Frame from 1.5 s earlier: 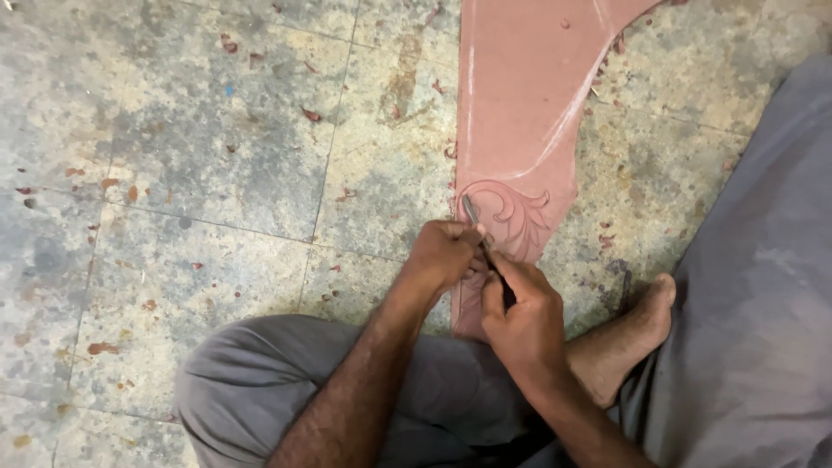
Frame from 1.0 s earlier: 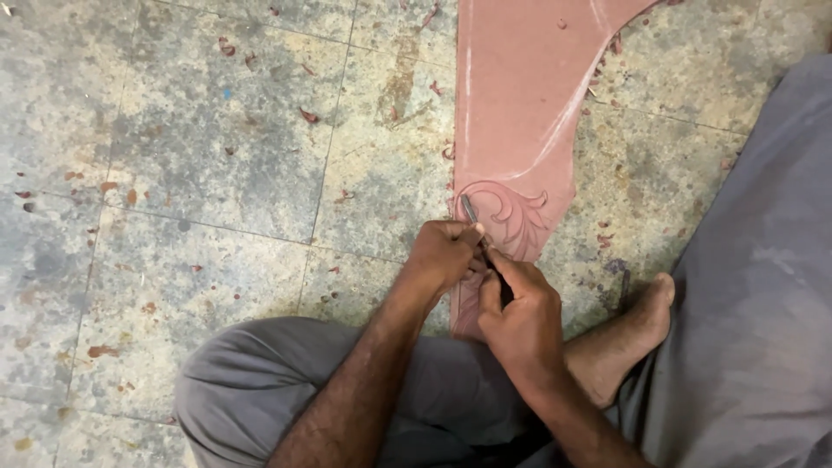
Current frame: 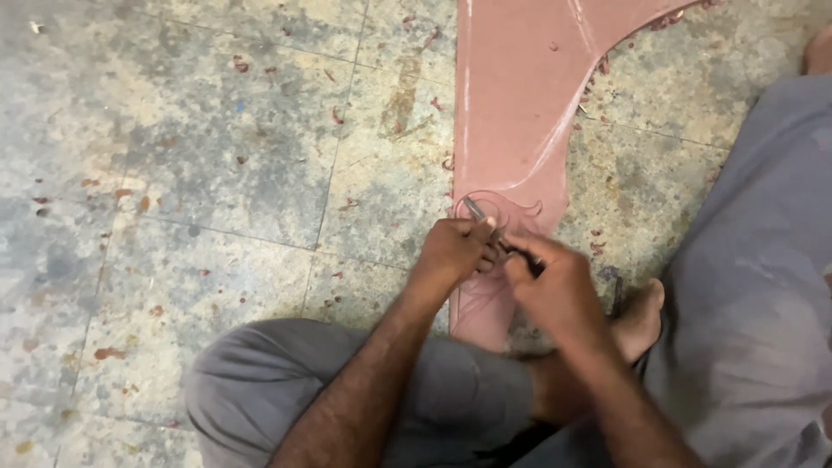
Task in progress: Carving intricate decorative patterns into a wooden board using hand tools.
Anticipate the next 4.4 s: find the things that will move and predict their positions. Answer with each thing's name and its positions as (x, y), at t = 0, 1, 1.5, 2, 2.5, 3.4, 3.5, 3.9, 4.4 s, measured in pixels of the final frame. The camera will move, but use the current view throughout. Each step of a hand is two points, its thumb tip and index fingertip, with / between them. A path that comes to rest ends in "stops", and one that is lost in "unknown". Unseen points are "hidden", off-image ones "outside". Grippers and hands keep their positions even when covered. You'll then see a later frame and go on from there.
carving gouge with dark wooden handle: (508, 243) (580, 226) (577, 228) (576, 238) (576, 246) (558, 246) (555, 248) (550, 254) (559, 280)
left hand: (490, 222)/(494, 246) (465, 215)/(462, 196) (460, 208)/(468, 191) (462, 208)/(469, 188) (467, 204)/(469, 174) (467, 292)/(456, 291) (477, 339)/(456, 325) (522, 359)/(472, 335) (491, 311)/(470, 275)
right hand: (512, 255)/(512, 231) (585, 236)/(583, 215) (579, 236)/(578, 217) (578, 243)/(574, 225) (578, 254)/(575, 235) (557, 255)/(555, 239) (556, 257)/(553, 239) (560, 262)/(550, 246) (573, 288)/(562, 271)

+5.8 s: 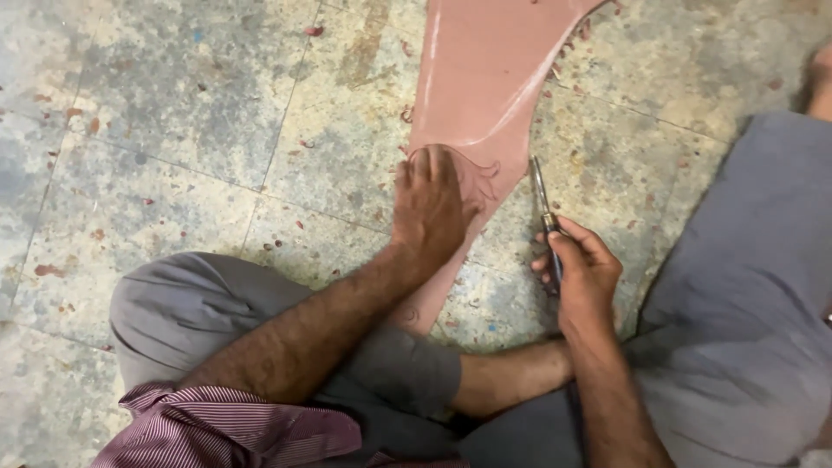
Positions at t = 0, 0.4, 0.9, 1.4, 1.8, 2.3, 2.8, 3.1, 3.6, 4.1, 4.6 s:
carving gouge with dark wooden handle: (550, 226) (559, 236) (583, 218) (551, 226) (500, 230) (493, 231) (492, 230) (492, 232) (495, 225) (486, 230) (472, 228)
left hand: (480, 208)/(442, 146) (480, 199)/(447, 162) (457, 187)/(435, 196) (510, 230)/(497, 235) (505, 200)/(493, 211) (492, 196)/(486, 201) (495, 196)/(487, 204) (492, 198)/(487, 204) (493, 193)/(486, 200) (481, 180)/(473, 189) (482, 188)/(476, 194)
right hand: (555, 237)/(557, 218) (561, 245)/(563, 226) (586, 227)/(580, 208) (554, 229)/(564, 209) (491, 237)/(499, 213) (496, 245)/(496, 210) (494, 237)/(494, 205) (494, 242)/(492, 212) (496, 231)/(494, 204) (486, 236)/(486, 217) (468, 229)/(482, 199)

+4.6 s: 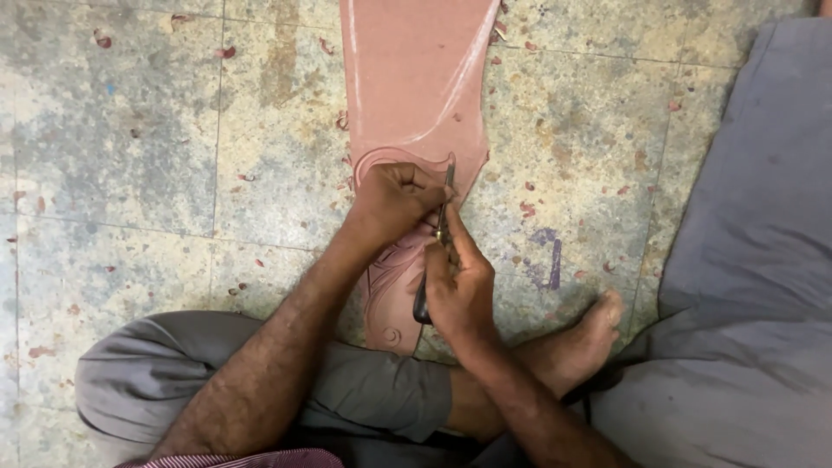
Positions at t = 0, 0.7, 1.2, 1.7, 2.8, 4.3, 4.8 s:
carving gouge with dark wooden handle: (439, 239) (437, 234) (437, 229) (431, 231) (406, 201) (413, 210) (411, 213)
left hand: (446, 190)/(441, 197) (444, 185)/(442, 192) (442, 176)/(442, 184) (445, 183)/(442, 189) (450, 168)/(447, 175) (461, 162)/(454, 162) (459, 167)/(451, 169)
right hand: (430, 246)/(446, 205) (432, 236)/(443, 197) (436, 232)/(445, 192) (426, 237)/(446, 199) (411, 195)/(401, 202) (412, 201)/(403, 198) (412, 202)/(399, 200)

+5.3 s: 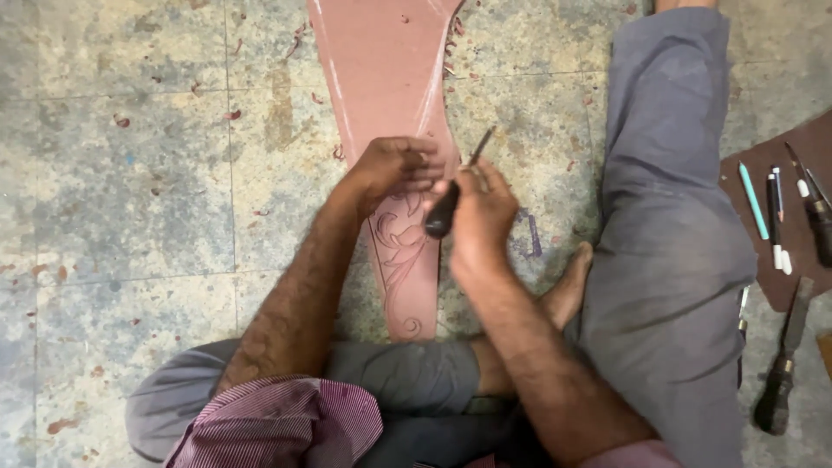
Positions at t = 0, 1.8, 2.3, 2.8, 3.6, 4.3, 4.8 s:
carving gouge with dark wooden handle: (462, 181) (376, 96) (366, 88) (369, 63) (379, 51) (388, 59) (406, 57)
left hand: (423, 159)/(437, 157) (398, 110)/(379, 95) (392, 107)/(370, 82) (395, 97)/(378, 76) (401, 92)/(387, 67) (403, 97)/(383, 62) (407, 96)/(401, 69)

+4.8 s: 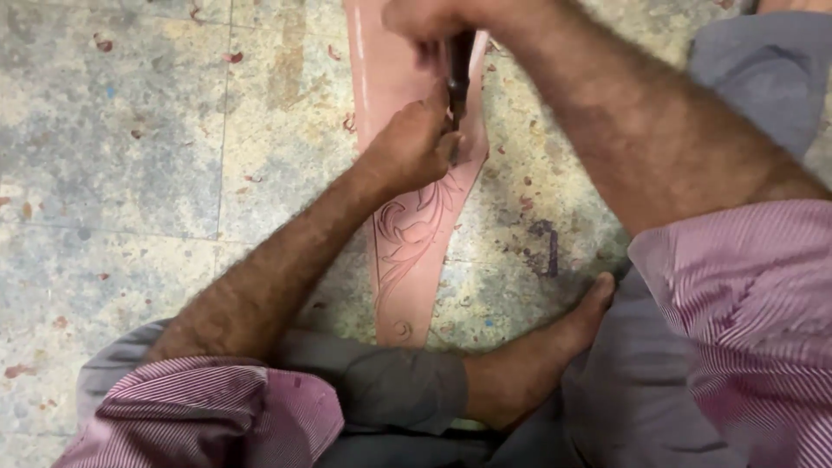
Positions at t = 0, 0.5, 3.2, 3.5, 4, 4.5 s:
carving gouge with dark wooden handle: (458, 94) (460, 99) (506, 105) (502, 100) (504, 106) (508, 112)
left hand: (453, 132)/(451, 105) (462, 142)/(457, 107) (480, 160)/(479, 126) (476, 161)/(477, 126) (475, 165)/(474, 132) (475, 163)/(482, 135)

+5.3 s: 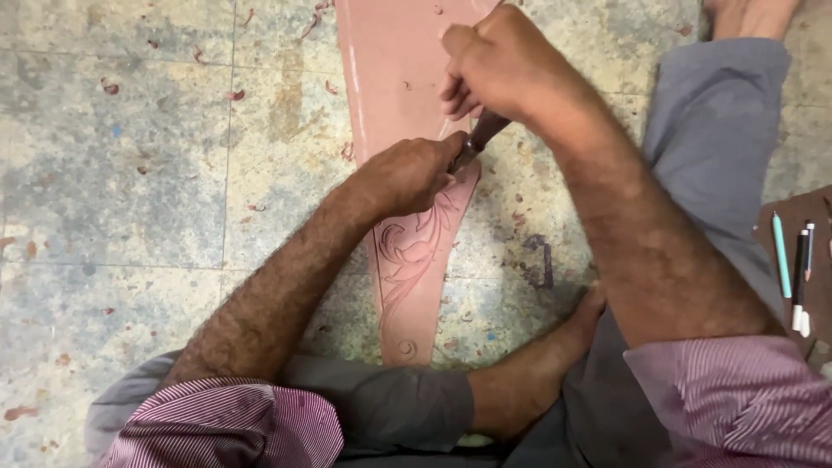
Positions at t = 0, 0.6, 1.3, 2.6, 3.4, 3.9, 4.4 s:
carving gouge with dark wooden handle: (477, 138) (476, 142) (561, 200) (561, 178) (549, 177) (563, 188) (542, 208)
left hand: (450, 185)/(455, 154) (448, 184)/(457, 160) (441, 192)/(452, 192) (544, 312)/(535, 272) (456, 188)/(461, 185) (458, 200)/(465, 192) (403, 250)/(398, 231)
right hand: (456, 28)/(451, 81) (463, 32)/(465, 83) (569, 204)/(559, 205) (561, 184)/(556, 188) (550, 182)/(546, 186) (565, 194)/(562, 197) (547, 214)/(542, 214)

